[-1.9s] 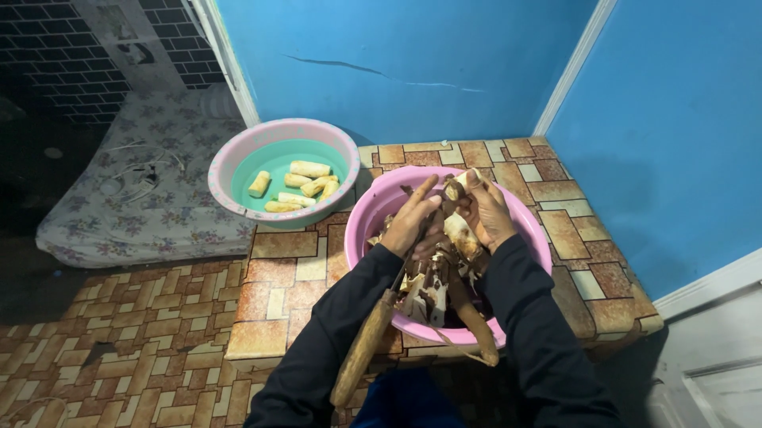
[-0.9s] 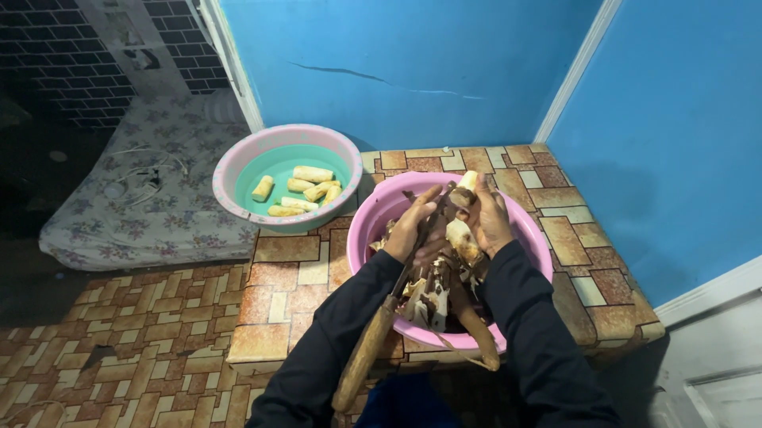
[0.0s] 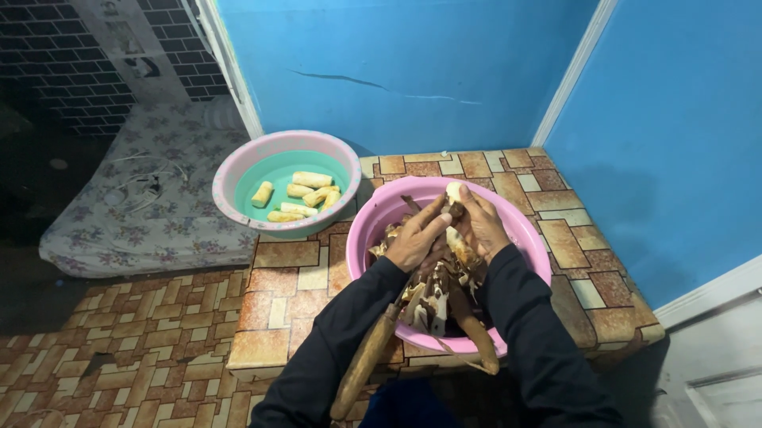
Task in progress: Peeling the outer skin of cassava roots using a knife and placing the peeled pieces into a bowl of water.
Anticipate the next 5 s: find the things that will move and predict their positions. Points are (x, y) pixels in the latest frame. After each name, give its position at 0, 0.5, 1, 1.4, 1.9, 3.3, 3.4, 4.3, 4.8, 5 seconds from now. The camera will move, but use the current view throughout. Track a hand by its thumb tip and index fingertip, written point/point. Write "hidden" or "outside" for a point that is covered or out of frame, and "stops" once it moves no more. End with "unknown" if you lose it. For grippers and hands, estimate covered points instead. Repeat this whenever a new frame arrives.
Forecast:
short cassava piece: (455, 199) (452, 202) (452, 201) (451, 203) (453, 197) (446, 214) (447, 210) (446, 216) (452, 212) (460, 200)
left hand: (444, 218)/(446, 193) (456, 223)/(448, 200) (455, 221)/(447, 199) (453, 219)/(442, 202) (442, 215)/(442, 196) (452, 226)/(441, 209) (451, 222)/(443, 207) (455, 229)/(444, 214) (447, 232)/(439, 214) (439, 218)/(432, 211)
right hand: (463, 186)/(451, 191) (457, 189)/(450, 192) (457, 190)/(455, 189) (453, 193)/(453, 194) (459, 186)/(453, 186) (451, 203)/(448, 209) (447, 199)/(442, 207) (447, 204)/(449, 215) (455, 206)/(452, 216) (458, 187)/(457, 194)

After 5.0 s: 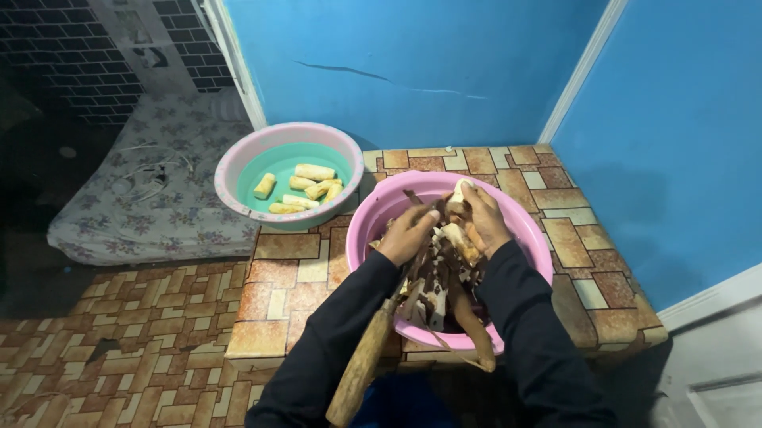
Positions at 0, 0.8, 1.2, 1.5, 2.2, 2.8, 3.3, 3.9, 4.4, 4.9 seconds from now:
short cassava piece: (461, 195) (448, 195) (447, 194) (443, 194) (439, 203) (441, 199) (439, 203) (439, 202) (441, 198) (445, 198)
left hand: (439, 212)/(433, 206) (441, 218)/(436, 195) (431, 213)/(435, 199) (430, 213)/(428, 199) (433, 210)/(426, 202) (423, 209)/(422, 198) (425, 213)/(416, 194) (429, 212)/(424, 200) (420, 210)/(423, 200) (436, 222)/(435, 200)
right hand: (459, 182)/(458, 189) (453, 185)/(446, 184) (452, 185)/(445, 181) (445, 192)/(446, 179) (431, 212)/(439, 190) (435, 206)/(441, 182) (432, 211)/(438, 188) (430, 213)/(436, 188) (444, 201)/(445, 181) (452, 192)/(446, 178)

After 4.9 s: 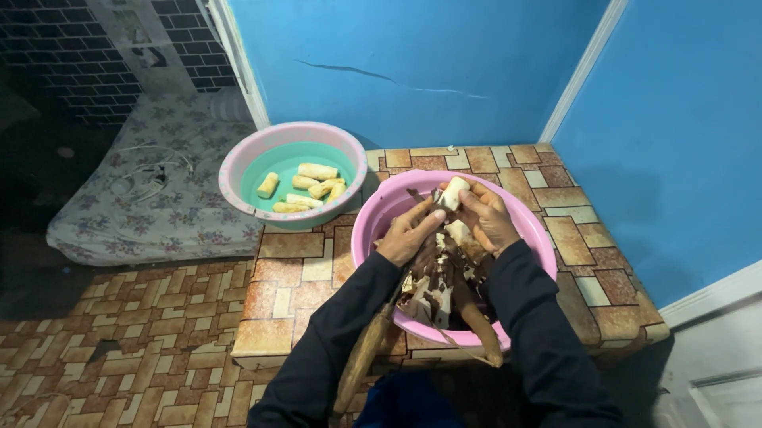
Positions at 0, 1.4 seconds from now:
right hand: (459, 190)/(453, 176) (456, 190)/(451, 193)

